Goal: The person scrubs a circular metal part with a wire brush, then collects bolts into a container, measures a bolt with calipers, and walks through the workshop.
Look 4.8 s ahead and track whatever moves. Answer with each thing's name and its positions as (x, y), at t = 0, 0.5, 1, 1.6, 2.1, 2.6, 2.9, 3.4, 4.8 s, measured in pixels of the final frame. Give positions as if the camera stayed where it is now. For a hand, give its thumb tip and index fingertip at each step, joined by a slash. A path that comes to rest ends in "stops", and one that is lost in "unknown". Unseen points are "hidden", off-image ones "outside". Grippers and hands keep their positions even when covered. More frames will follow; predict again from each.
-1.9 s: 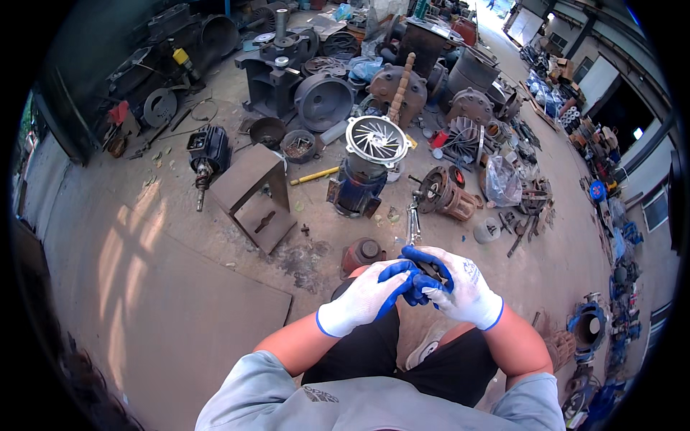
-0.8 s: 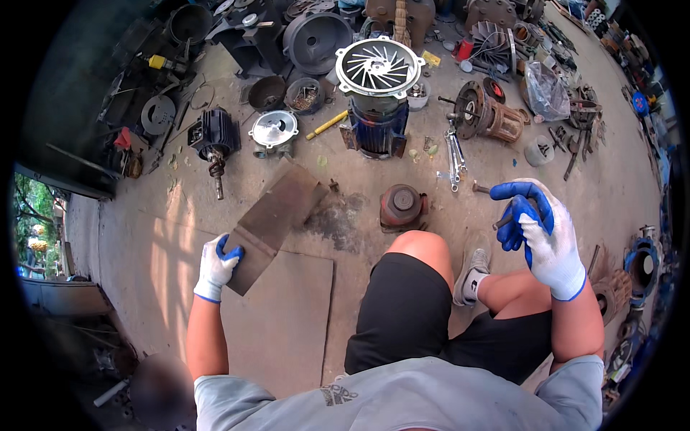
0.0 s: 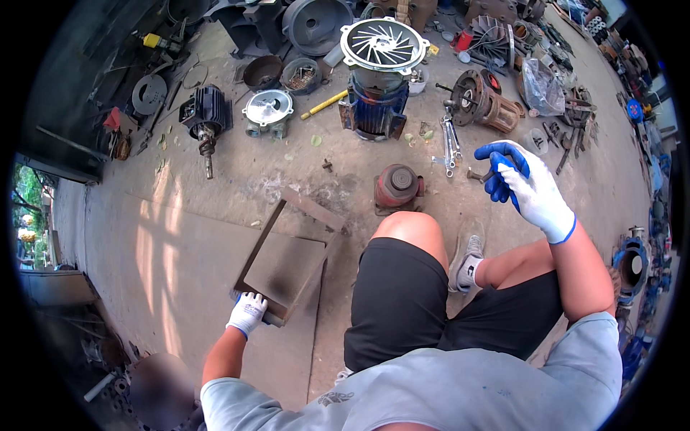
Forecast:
rusty rectangular steel frame: (287, 259) (272, 250) stops
dark threaded bolt: (496, 169) hidden hidden (271, 251) hidden hidden hidden hidden (300, 225)
left hand: (269, 318)/(260, 304) (309, 252)/(299, 226) (351, 187)/(353, 167) (263, 257)/(260, 247) (293, 244)/(294, 237) (300, 242)/(300, 236) (302, 244)/(303, 237) (286, 220)/(286, 219) (300, 213)/(303, 222)
right hand: (494, 159)/(481, 158) (373, 210)/(362, 169) (363, 206)/(349, 154) (361, 166)/(371, 150) (359, 164)/(369, 157) (360, 165)/(371, 159) (360, 166)/(370, 160) (360, 167)/(368, 160) (332, 226)/(333, 218)

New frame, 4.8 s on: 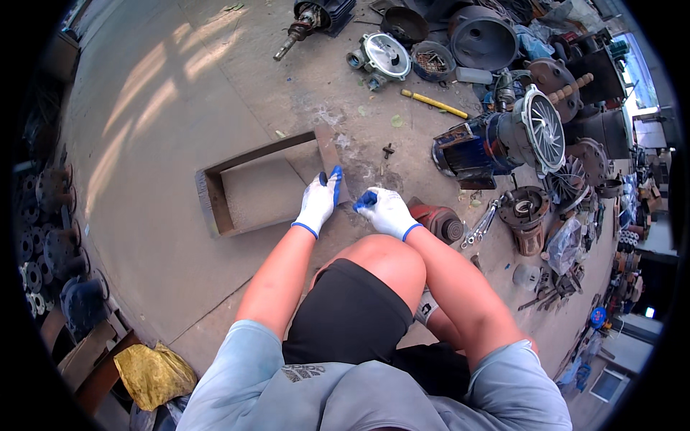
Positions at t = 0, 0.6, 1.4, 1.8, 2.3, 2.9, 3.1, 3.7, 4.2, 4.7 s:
dark threaded bolt: (323, 179) hidden hidden (288, 177) (363, 211) (527, 284) (513, 263) hidden hidden hidden
left hand: (338, 170)/(325, 177) (322, 171)/(330, 170) (312, 188)/(317, 185) (287, 186)/(287, 177) (378, 164)/(379, 158) (497, 272)/(519, 259) (506, 255)/(516, 242) (496, 158)/(493, 169) (653, 276)/(636, 306) unknown
right hand: (358, 209)/(363, 202) (573, 299)/(576, 276) (538, 330)/(548, 302) (554, 335)/(560, 303) (557, 340)/(557, 311) (519, 311)/(553, 275) (513, 288)/(519, 264) (513, 199)/(515, 181) (540, 278)/(532, 271) outside

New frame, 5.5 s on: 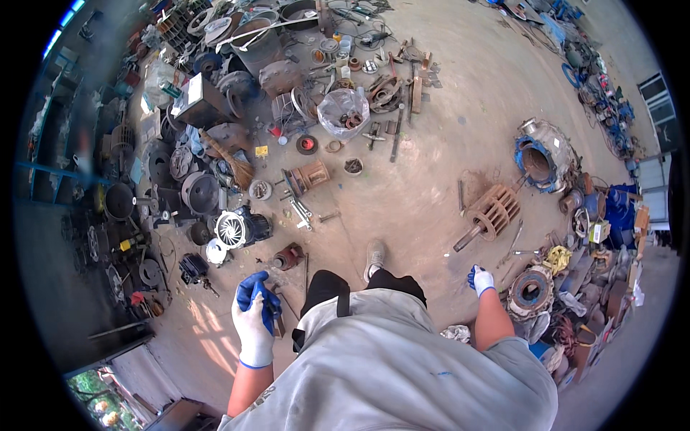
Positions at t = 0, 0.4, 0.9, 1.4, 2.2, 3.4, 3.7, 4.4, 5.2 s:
dark threaded bolt: hidden (236, 261) hidden hidden hidden (233, 193) (244, 212) (292, 281) (468, 272)
small steel vernier caliper: (252, 41) (252, 41) (252, 41) (252, 41) (252, 40) (215, 85) (174, 120) (268, 285) (505, 220)
left hand: (261, 287)/(263, 274) (227, 263)/(229, 255) (196, 205)/(201, 195) (214, 229)/(214, 227) (239, 201)/(245, 205) (225, 189)/(232, 191) (212, 203)/(218, 198) (285, 277)/(284, 271) (456, 300)/(446, 276)
right hand: (474, 264)/(469, 270) (439, 210)/(440, 219) (449, 195)/(454, 204) (340, 125)/(347, 120) (245, 62)/(247, 67) (245, 133)/(243, 136) (232, 188)/(224, 183) (333, 261)/(311, 245) (471, 219)/(450, 187)

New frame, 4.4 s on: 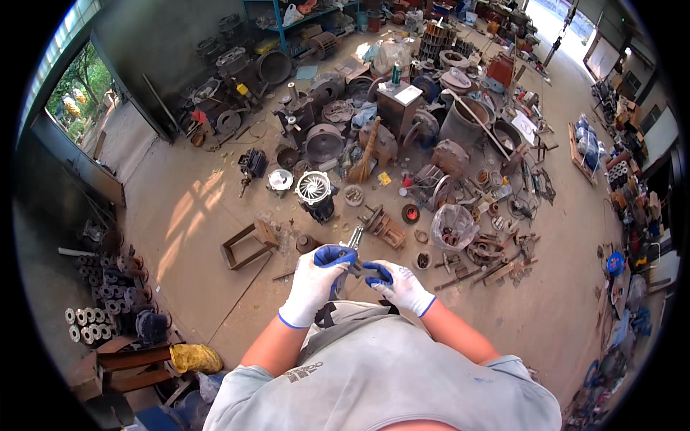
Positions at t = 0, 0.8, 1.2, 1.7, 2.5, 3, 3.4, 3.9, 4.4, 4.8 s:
dark threaded bolt: (350, 265) (447, 369) (437, 385) (436, 391) (462, 411) (466, 411) (471, 410) (446, 404) stops
small steel vernier caliper: (351, 250) (499, 358) (500, 370) (493, 387) (545, 424) (564, 429) outside (545, 426) outside outside
left hand: (351, 259)/(353, 255) (430, 373)/(438, 358) (424, 395)/(427, 380) (423, 401)/(426, 383) (449, 427)/(457, 399) (461, 420)/(463, 392) (463, 422)/(470, 399) (432, 412)/(430, 406) stops
right hand: (369, 287)/(370, 265) (464, 355)/(474, 328) (476, 364)/(462, 333) (459, 371)/(450, 354) (486, 398)/(505, 377) (500, 402)/(523, 384) (506, 404)/(525, 389) (507, 410)/(525, 380) (483, 415)/(494, 399) (483, 417)/(493, 395)

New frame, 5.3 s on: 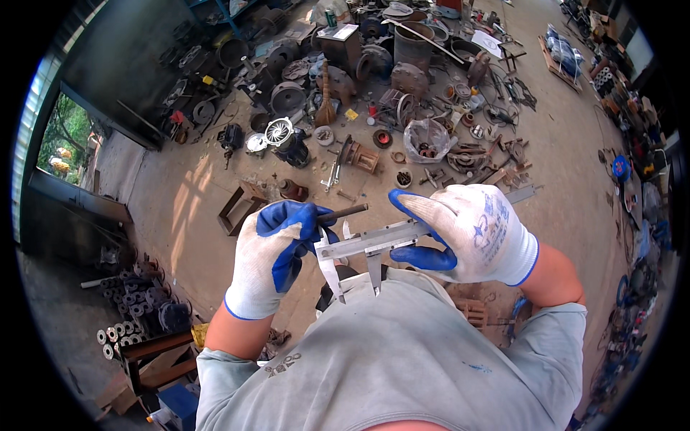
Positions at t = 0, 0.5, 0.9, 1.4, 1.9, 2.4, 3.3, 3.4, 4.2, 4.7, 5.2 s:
dark threaded bolt: (339, 214) (333, 220) (333, 218) (336, 213) (334, 210) (331, 213) (309, 205) (301, 207) (262, 248) hidden hidden
small steel vernier caliper: (388, 237) (386, 241) (384, 242) (384, 241) (384, 239) (382, 240) (377, 236) (382, 233) (333, 215) (319, 179) (287, 156)
left hand: (301, 209)/(315, 215) (295, 221)/(304, 225) (296, 218)/(302, 226) (300, 214)/(305, 216) (300, 205)/(308, 211) (298, 206)/(304, 213) (281, 199)/(300, 206) (276, 205)/(294, 211) (258, 252)/(261, 249) (238, 183)/(257, 188) (244, 117)/(275, 131)
right hand: (406, 255)/(400, 196) (415, 259)/(393, 213) (421, 261)/(385, 223) (425, 258)/(387, 222) (423, 249)/(385, 213) (419, 252)/(382, 215) (398, 235)/(367, 207) (394, 233)/(370, 204) (317, 211)/(310, 195) (283, 169)/(280, 153) (275, 140)/(266, 127)

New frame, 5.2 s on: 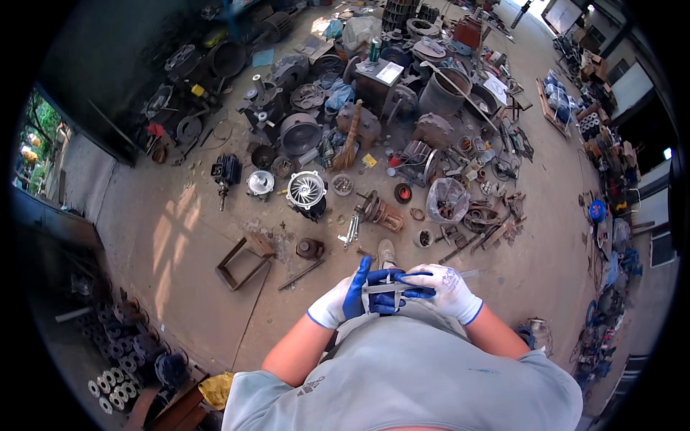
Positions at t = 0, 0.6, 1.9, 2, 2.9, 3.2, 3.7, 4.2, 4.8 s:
small steel vernier caliper: (395, 287) (390, 188) (394, 78) stops
left hand: (365, 257)/(400, 273) (336, 182)/(353, 201) (346, 216)/(342, 226) (345, 213)/(342, 224) (405, 255)/(405, 251) (408, 267)/(406, 273) (464, 294)/(450, 297) (481, 293)/(471, 292) (519, 331)/(515, 326)
right hand: (414, 296)/(402, 279) (417, 194)/(414, 197) (346, 238)/(344, 245) (346, 235)/(344, 240) (393, 248)/(389, 247) (402, 294)/(406, 291) (465, 299)/(449, 296) (495, 329)/(491, 319) (518, 318)/(515, 309)

